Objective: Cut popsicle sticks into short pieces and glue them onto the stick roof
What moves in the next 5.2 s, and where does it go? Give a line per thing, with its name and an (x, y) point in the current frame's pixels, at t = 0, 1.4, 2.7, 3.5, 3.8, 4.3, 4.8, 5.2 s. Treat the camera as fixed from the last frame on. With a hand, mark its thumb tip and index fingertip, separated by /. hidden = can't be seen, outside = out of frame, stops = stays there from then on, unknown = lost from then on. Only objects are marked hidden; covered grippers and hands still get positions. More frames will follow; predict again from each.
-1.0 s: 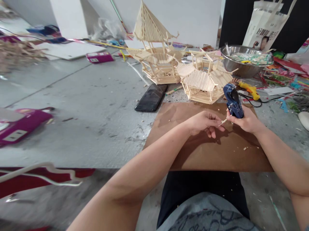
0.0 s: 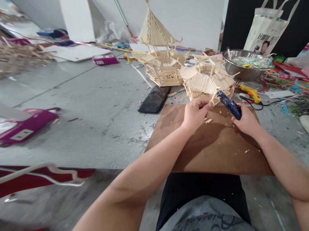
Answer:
blue cutting pliers: (230, 105) (226, 112) (227, 114) (233, 123) (232, 123) (248, 115) (246, 113) (249, 115)
thin wooden stick: (214, 96) (220, 103) (220, 103) (219, 109) stops
left hand: (211, 105)/(210, 106) (215, 112)/(212, 111) (219, 112)/(214, 114) (216, 119)/(213, 120) (216, 119)/(213, 121) (208, 116)/(206, 119) (204, 115)/(203, 119) (201, 113)/(199, 119)
right hand: (233, 118)/(234, 106) (235, 121)/(231, 109) (233, 124)/(233, 121) (233, 131)/(237, 132) (231, 131)/(235, 132) (243, 121)/(251, 118) (243, 117)/(249, 107) (213, 120)/(209, 117)

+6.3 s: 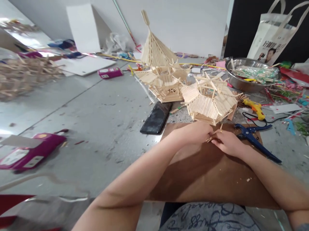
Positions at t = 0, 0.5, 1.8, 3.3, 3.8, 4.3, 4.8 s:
yellow hot glue gun: (254, 107) (254, 107) (255, 108) (270, 85) (270, 87) (270, 87) (258, 89)
tall stick pagoda with pointed roof: (161, 73) (161, 73) (161, 73) (161, 73) (161, 71) (159, 60) (159, 56)
left hand: (206, 136)/(208, 142) (218, 126)/(222, 129) (204, 104)/(206, 105) (140, 76)/(142, 81) (145, 79)/(150, 86) (140, 63)/(145, 67) (135, 51)/(137, 46)
right hand: (213, 141)/(212, 142) (218, 129)/(219, 130) (260, 108)/(260, 110) (264, 93)/(264, 92) (265, 95)/(265, 93) (265, 95)/(262, 93) (254, 99)/(252, 97)

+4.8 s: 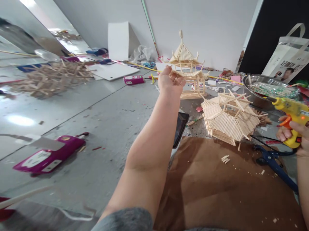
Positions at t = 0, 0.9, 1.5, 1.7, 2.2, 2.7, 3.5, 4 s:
yellow hot glue gun: (295, 114) (294, 115) (295, 115) (295, 115) (294, 114) (293, 114) (293, 115) (278, 105)
tall stick pagoda with pointed roof: (185, 71) (186, 70) (186, 70) (186, 69) (187, 70) (187, 69) (187, 73) (192, 79)
left hand: (168, 66)/(170, 62) (169, 65)/(170, 65) (168, 66)/(170, 68) (169, 66)/(171, 69) (169, 64)/(172, 63) (169, 64)/(172, 65) (173, 76)/(174, 78) (184, 88)/(182, 92)
right hand: (289, 124)/(283, 120) (289, 124)/(282, 121) (289, 124)/(283, 120) (288, 124)/(281, 122) (287, 124)/(284, 119) (287, 124)/(281, 119) (281, 127)/(280, 123) (283, 107)/(269, 113)

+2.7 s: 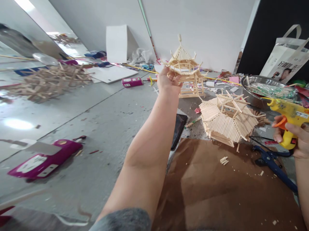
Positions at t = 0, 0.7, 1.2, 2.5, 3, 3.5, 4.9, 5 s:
yellow hot glue gun: (291, 115) (290, 115) (275, 106) (254, 100) (255, 100) (256, 101) (274, 109) (274, 109)
tall stick pagoda with pointed roof: (184, 71) (185, 74) (190, 81) stops
left hand: (167, 66)/(170, 67) (171, 78)/(172, 80) (182, 90)/(180, 94) (218, 101)/(217, 102) (218, 101)/(218, 101) (219, 100)/(220, 101) stops
right hand: (285, 125)/(279, 120) (279, 128)/(278, 123) (280, 108)/(267, 114) (252, 103)/(253, 116) (253, 103)/(254, 116) (254, 104)/(254, 117) (274, 114)/(265, 123) (274, 113)/(266, 123)

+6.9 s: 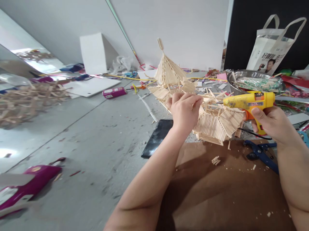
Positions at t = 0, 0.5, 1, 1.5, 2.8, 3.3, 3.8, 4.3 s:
tall stick pagoda with pointed roof: (171, 84) (171, 84) (171, 84) (171, 84) (171, 84) (171, 84) (170, 83) (168, 78)
left hand: (200, 99)/(203, 102) (200, 97)/(204, 103) (202, 97)/(205, 103) (201, 99)/(204, 103) (195, 97)/(196, 100) (173, 93)/(173, 97) (165, 96)/(164, 100) (155, 85)/(160, 93)

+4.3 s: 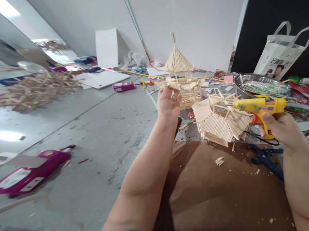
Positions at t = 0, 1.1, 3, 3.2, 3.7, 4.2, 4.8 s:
blue cutting pliers: (267, 159) (267, 159) (267, 159) (267, 159) (269, 156) (301, 147) (271, 154)
yellow hot glue gun: (261, 109) (239, 109) (273, 125) (283, 134) stops
tall stick pagoda with pointed roof: (180, 76) (179, 75) (189, 87) stops
short wooden stick piece: hidden hidden hidden (195, 116) (233, 153) (243, 171) (249, 187)
left hand: (167, 83)/(171, 90) (154, 77)/(162, 78) (174, 100)/(173, 102) (197, 114)/(194, 120) (234, 154)/(229, 154) (243, 169)/(238, 170) (249, 186)/(246, 186)
right hand: (262, 114)/(255, 121) (261, 112)/(249, 113) (272, 118)/(274, 125) (276, 125)/(276, 128) (275, 166)/(276, 164) (300, 162)/(300, 158) (271, 173)/(258, 163)

